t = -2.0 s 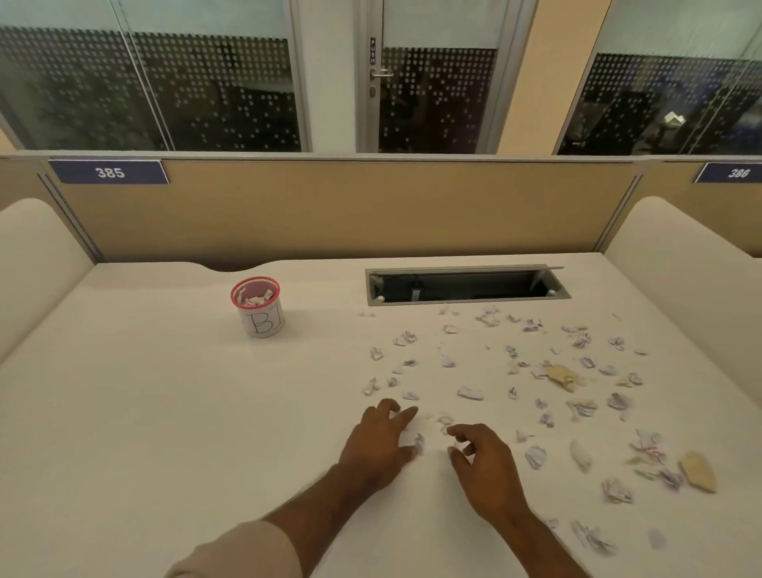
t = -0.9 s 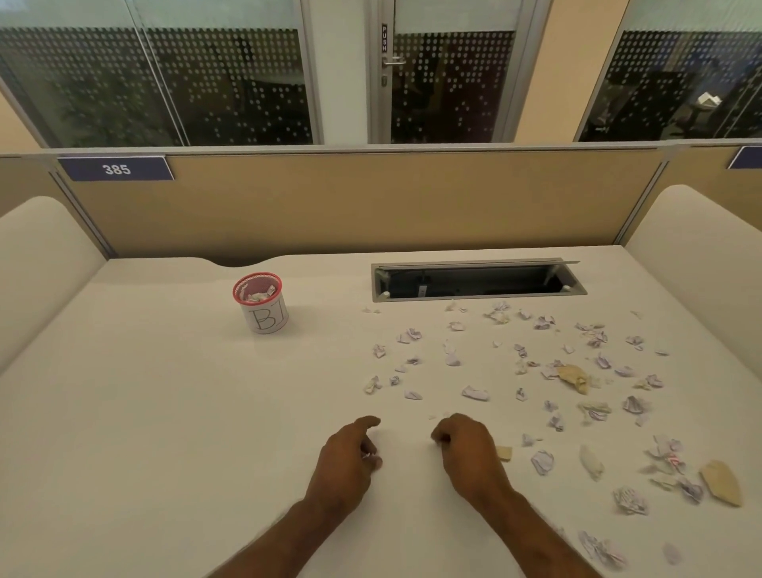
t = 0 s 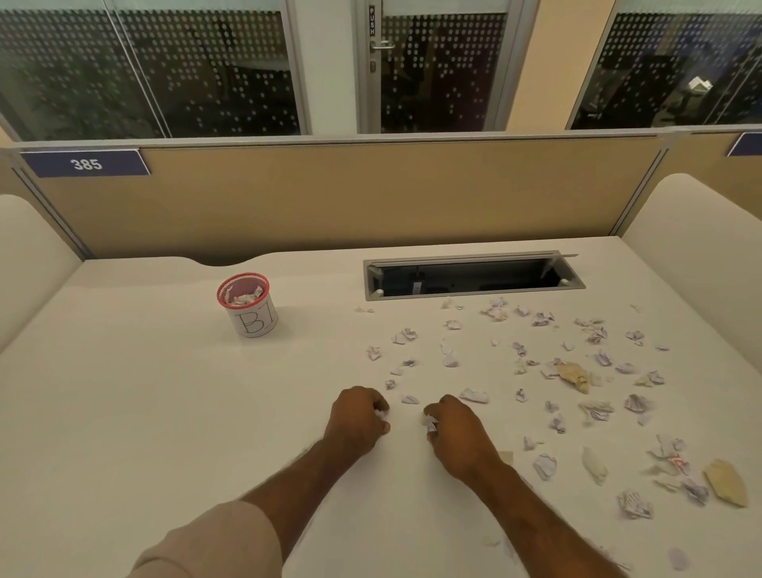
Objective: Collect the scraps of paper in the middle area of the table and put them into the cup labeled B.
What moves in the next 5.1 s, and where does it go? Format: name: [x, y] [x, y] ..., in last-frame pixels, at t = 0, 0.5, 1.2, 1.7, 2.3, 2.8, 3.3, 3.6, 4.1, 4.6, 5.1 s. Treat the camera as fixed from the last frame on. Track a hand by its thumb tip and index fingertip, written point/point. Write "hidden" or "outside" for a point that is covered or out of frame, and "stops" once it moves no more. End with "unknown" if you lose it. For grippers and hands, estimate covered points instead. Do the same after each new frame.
bunch of crumpled white paper scraps: [430, 422] [411, 429] [394, 432] [375, 417] [312, 331] [246, 258] [244, 295] [244, 295] hidden hidden hidden
left hand: [384, 428]/[385, 411] [382, 429]/[385, 424] [394, 408]/[402, 410] [290, 387]/[288, 378] [271, 393]/[261, 366] [270, 390]/[254, 356] stops
right hand: [430, 423]/[424, 415] [418, 427]/[408, 419] [391, 401]/[374, 394] [375, 388]/[372, 402] [308, 318]/[305, 321] [248, 251]/[234, 252] [245, 266]/[243, 271] [250, 260]/[241, 256] [358, 319]/[355, 315] [365, 345]/[393, 326] [340, 368]/[353, 378]

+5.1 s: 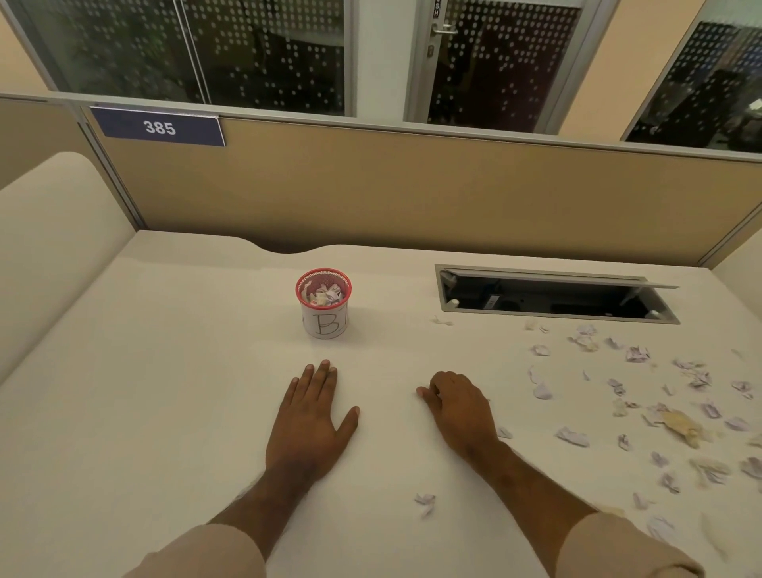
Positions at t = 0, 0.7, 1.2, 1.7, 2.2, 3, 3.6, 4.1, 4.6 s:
bunch of small white paper scraps: hidden [469, 410] [452, 414] [429, 417] [436, 412] [433, 499] [422, 427] hidden hidden
right hand: [424, 387]/[438, 399] [481, 379]/[464, 387] [438, 439]/[440, 383] [416, 430]/[416, 407] [430, 409]/[426, 401] [407, 517]/[429, 492] [424, 433]/[418, 414] [403, 383]/[410, 394] [342, 276]/[342, 280]

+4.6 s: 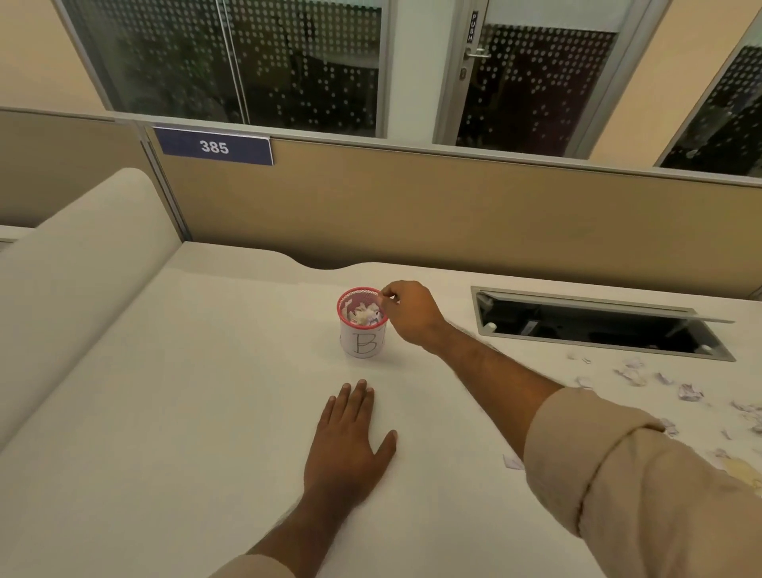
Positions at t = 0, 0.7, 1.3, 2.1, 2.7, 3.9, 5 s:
right hand: [383, 296]/[382, 300] [394, 239]/[368, 263] [485, 257]/[454, 275] [463, 377]/[455, 357] [519, 480]/[493, 448] [421, 315]/[421, 306] [449, 347]/[449, 333]

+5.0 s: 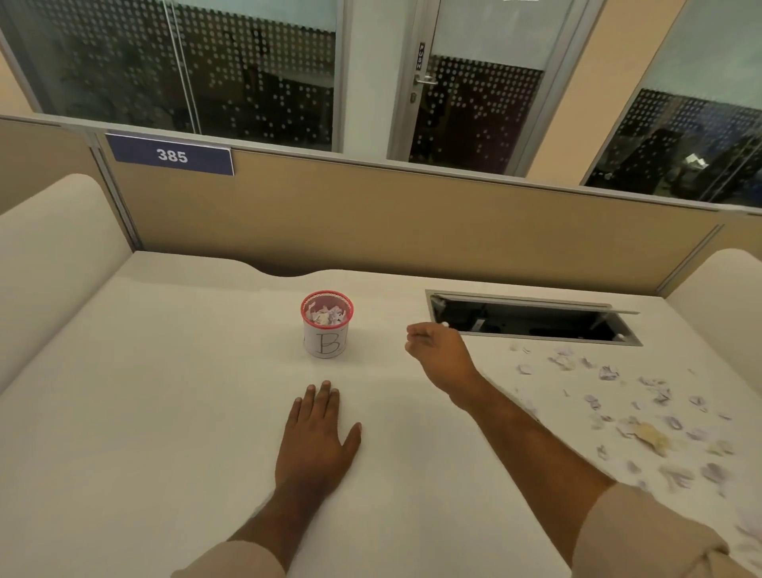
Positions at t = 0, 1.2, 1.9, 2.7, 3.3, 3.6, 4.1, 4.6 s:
bunch of white and lilac paper scraps: hidden outside outside outside outside [614, 564] [608, 542] [604, 544]
left hand: [355, 421]/[332, 384] outside/[625, 560] outside outside/[623, 569] outside [616, 562]/[621, 556] [622, 553]/[605, 502] [603, 544]/[611, 548]
right hand: [408, 342]/[408, 330] [706, 577]/[696, 553] outside outside [661, 574]/[627, 548] [644, 556]/[625, 497] outside/[637, 560] [642, 574]/[630, 572]

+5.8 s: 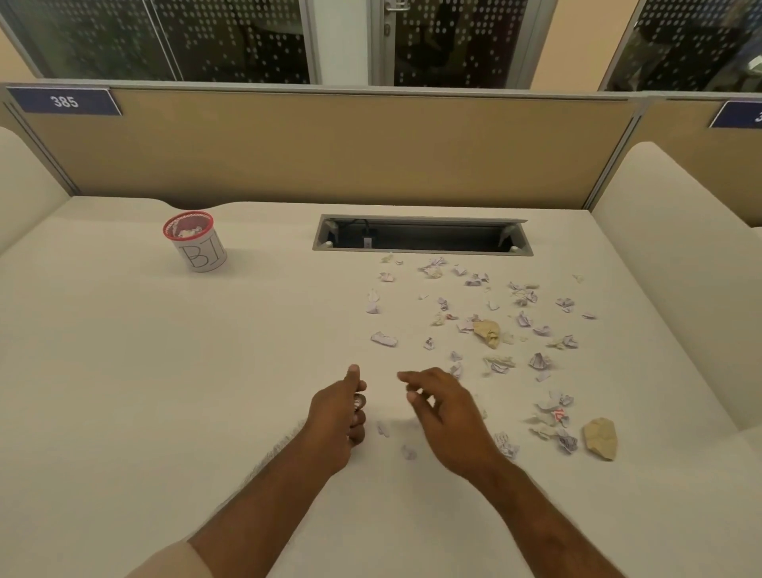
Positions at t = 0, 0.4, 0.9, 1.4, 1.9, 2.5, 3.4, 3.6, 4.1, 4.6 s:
bunch of white and lilac paper scraps: [358, 402] [362, 411] [368, 423] [373, 435] [361, 455] hidden hidden hidden hidden hidden
left hand: [357, 368]/[365, 389] [387, 431]/[384, 412] [379, 421]/[376, 431] [380, 413]/[388, 416] [361, 393]/[364, 427] [306, 377]/[298, 406] [167, 244]/[167, 262] [143, 193]/[146, 207] [173, 173]/[188, 201] [192, 214]/[202, 215]
right hand: [412, 389]/[397, 373] [400, 445]/[404, 415] [403, 432]/[404, 437] [380, 430]/[367, 437] [366, 441]/[354, 451] [364, 406]/[356, 403] [244, 318]/[286, 286] [244, 305]/[286, 275] stops

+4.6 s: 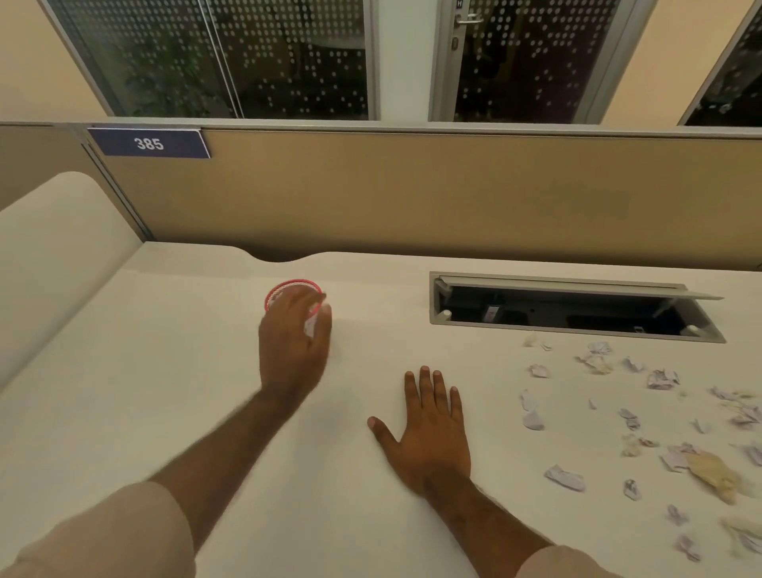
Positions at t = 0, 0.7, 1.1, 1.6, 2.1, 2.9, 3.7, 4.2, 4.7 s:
bunch of pale paper scraps: [532, 418] [532, 418] [532, 418] [542, 435] [552, 452] [529, 459] [541, 452] [543, 481] [524, 473]
long white paper scrap: [566, 478] [566, 478] [566, 478] [566, 478] [566, 478] [566, 478] [566, 478] [566, 478] [497, 464]
left hand: [319, 304]/[324, 299] [409, 440]/[394, 386] stops
right hand: [376, 414]/[414, 367] [494, 385]/[500, 369] [516, 356]/[525, 330] [513, 452]/[512, 413] [593, 459]/[558, 430] [546, 475]/[534, 473] [550, 449]/[542, 458] [541, 502]/[528, 447] [522, 477]/[520, 474]

